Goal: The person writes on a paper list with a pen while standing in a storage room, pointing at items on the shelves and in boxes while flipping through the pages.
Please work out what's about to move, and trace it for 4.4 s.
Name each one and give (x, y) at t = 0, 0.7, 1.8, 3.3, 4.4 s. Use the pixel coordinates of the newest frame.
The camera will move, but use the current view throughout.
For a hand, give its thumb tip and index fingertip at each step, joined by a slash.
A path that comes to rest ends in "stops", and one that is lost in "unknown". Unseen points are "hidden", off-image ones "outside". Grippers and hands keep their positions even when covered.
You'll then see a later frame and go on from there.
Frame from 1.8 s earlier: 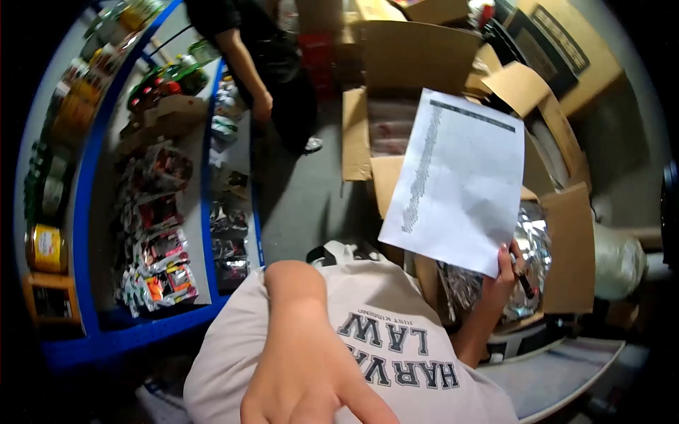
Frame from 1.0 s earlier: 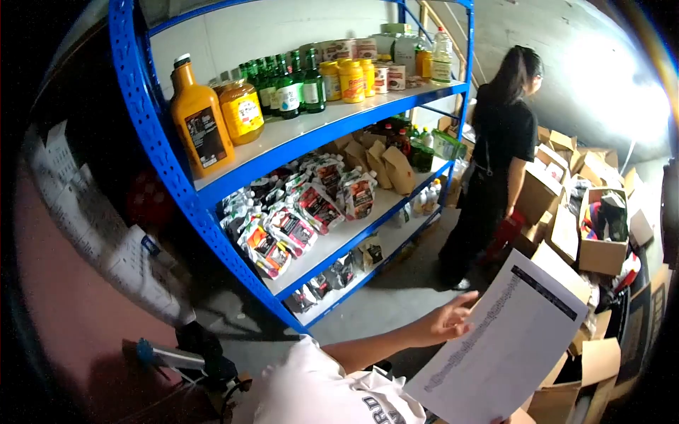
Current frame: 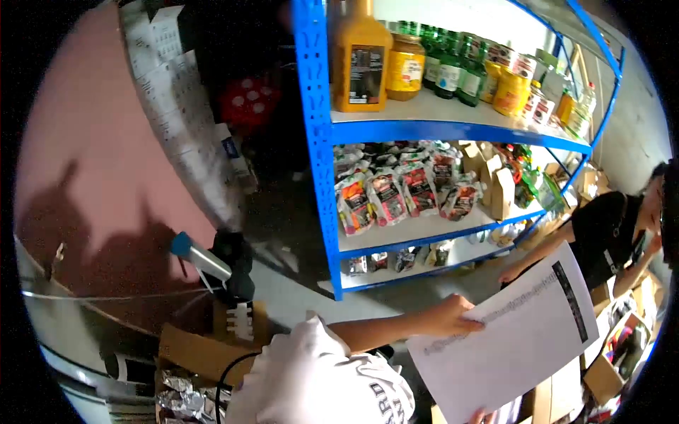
printed paper list: (507, 337) (488, 343) (464, 337) (466, 415) (466, 395)
left hand: (482, 330)/(478, 324) (452, 330)/(435, 328) (424, 320)/(424, 328) (442, 404)/(433, 405) (444, 373)/(434, 378)
right hand: (487, 400)/(489, 397) (466, 413)/(468, 409) outside outside outside

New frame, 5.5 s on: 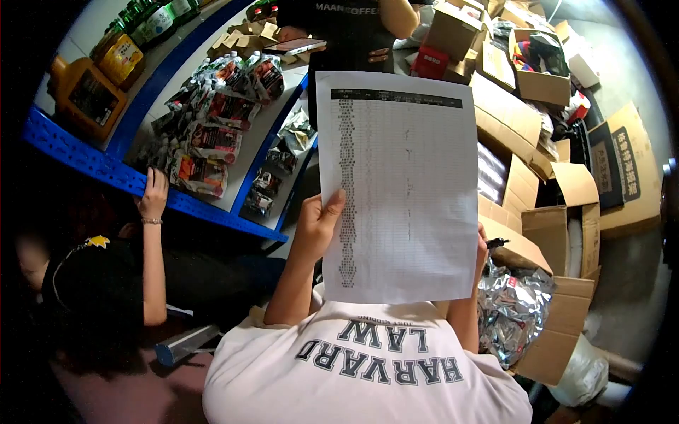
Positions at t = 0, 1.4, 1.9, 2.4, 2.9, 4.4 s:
printed paper list: (399, 189) (393, 184) (389, 183) (385, 183) (385, 185) (424, 171)
black pen: (494, 243) (486, 240) (485, 237) (483, 232) (478, 232) (498, 218)
left hand: (341, 192)/(354, 201) (334, 188)/(347, 195) (328, 188)/(342, 197) (323, 188)/(339, 196) (324, 191)/(339, 197) (378, 165)/(382, 176)
right hand: (466, 228)/(463, 234) (469, 223)/(456, 226) (458, 224)/(449, 224) (451, 225)/(446, 219) (452, 222)/(446, 218) (481, 204)/(477, 203)

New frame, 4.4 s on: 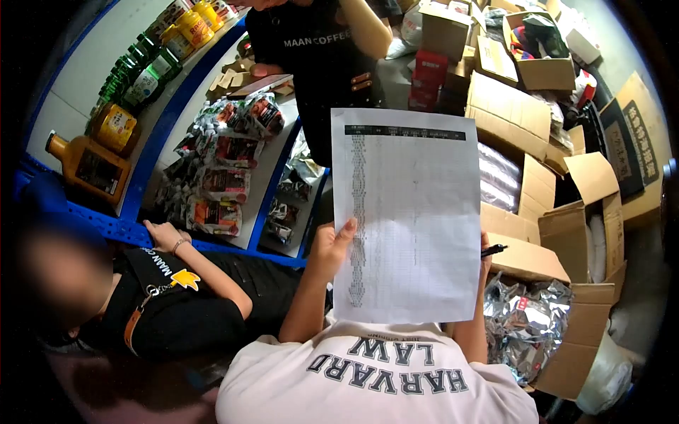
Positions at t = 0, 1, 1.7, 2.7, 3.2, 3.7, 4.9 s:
printed paper list: (406, 215) (389, 229) (406, 243) (397, 250) (401, 246) (393, 249) (401, 260)
black pen: (492, 250) (474, 244) (485, 263) (479, 265) (483, 261) (476, 263) (488, 276)
left hand: (354, 222)/(364, 226) (333, 240)/(345, 250) (354, 252)/(366, 254) (342, 262)/(355, 264) (346, 258)/(360, 260) (339, 260)/(353, 261) (365, 282)/(360, 269)
right hand: (472, 239)/(469, 236) (466, 253)/(452, 250) (474, 265)/(459, 261) (472, 272)/(452, 266) (476, 271)/(455, 263) (475, 268)/(452, 260) (474, 268)/(454, 255)

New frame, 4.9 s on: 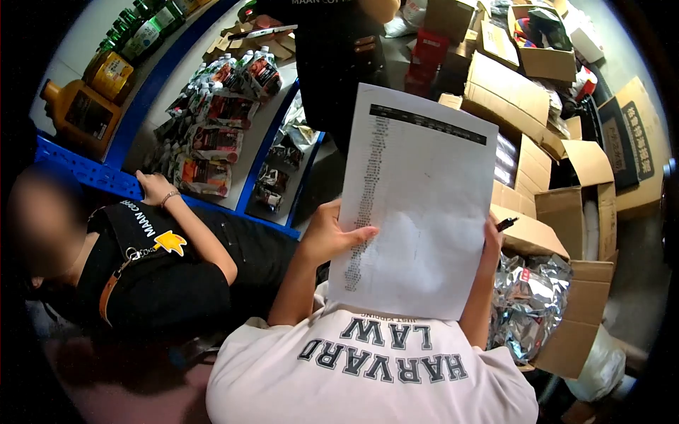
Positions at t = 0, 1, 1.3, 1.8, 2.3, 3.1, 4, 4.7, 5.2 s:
printed paper list: (415, 204) (408, 187) (407, 185) (416, 190) (414, 196) (417, 215) (418, 221) (417, 215) (411, 209)
black pen: (505, 225) (500, 234) (500, 232) (496, 226) (494, 229) (496, 235) (498, 242) (491, 248) (487, 240)
left hand: (375, 227)/(369, 214) (351, 207)/(351, 207) (352, 205)/(350, 202) (357, 206)/(359, 204) (358, 188)/(356, 195) (362, 188)/(363, 199) (339, 176)/(340, 169) (312, 165)/(315, 177) (333, 166)/(341, 166)
right hand: (492, 215)/(468, 203) (473, 221)/(469, 228) (476, 216)/(469, 221) (474, 215)/(468, 215) (471, 220)/(466, 225) (478, 220)/(470, 224) (477, 229)/(475, 226) (469, 237)/(468, 238) (468, 224)/(460, 229)

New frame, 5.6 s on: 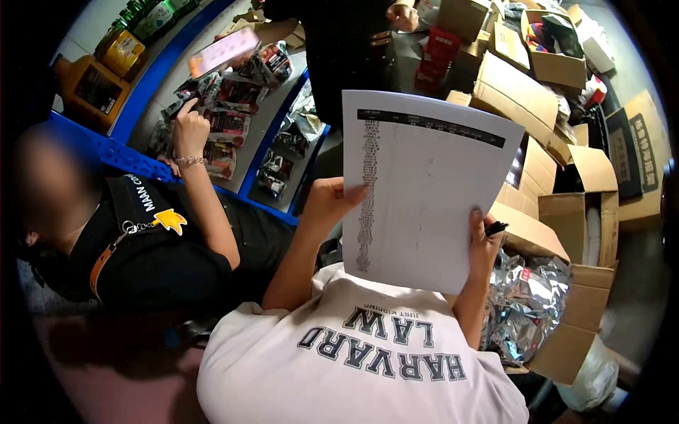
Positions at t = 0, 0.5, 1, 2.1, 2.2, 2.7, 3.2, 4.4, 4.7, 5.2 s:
printed paper list: (420, 193) (436, 186) (407, 147) (396, 139) (396, 141) (401, 138) (396, 137) stops
black pen: (495, 228) (507, 226) (487, 218) (482, 209) (483, 209) (486, 208) (482, 206) stops
left hand: (367, 191)/(367, 190) (383, 226)/(376, 223) (360, 185)/(357, 190) (320, 156)/(331, 173) (322, 157)/(335, 173) (333, 173)/(340, 182) (331, 171)/(330, 186) (330, 169)/(332, 181) (331, 171)/(332, 182) (331, 171)/(338, 179)
right hand: (478, 214)/(467, 216) (491, 209)/(482, 206) (460, 205)/(457, 201) (454, 193)/(451, 188) (455, 193)/(451, 188) (459, 195)/(456, 189) (454, 192)/(452, 187) stops

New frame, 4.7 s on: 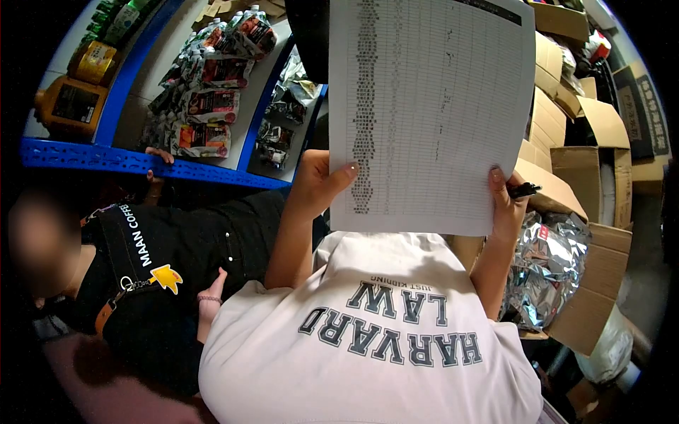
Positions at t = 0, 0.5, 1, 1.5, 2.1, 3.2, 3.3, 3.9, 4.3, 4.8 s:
printed paper list: (428, 111) (428, 113) (428, 112) (423, 112) (438, 128) (428, 123) (428, 122) (426, 119) (423, 117) (427, 122)
left hand: (353, 166)/(356, 178) (355, 167)/(362, 174) (353, 169)/(363, 172) (354, 167)/(363, 167) (370, 186)/(373, 183) (357, 176)/(365, 182) (355, 174)/(365, 180) (352, 172)/(366, 174) (350, 168)/(362, 172) (355, 174)/(364, 177)

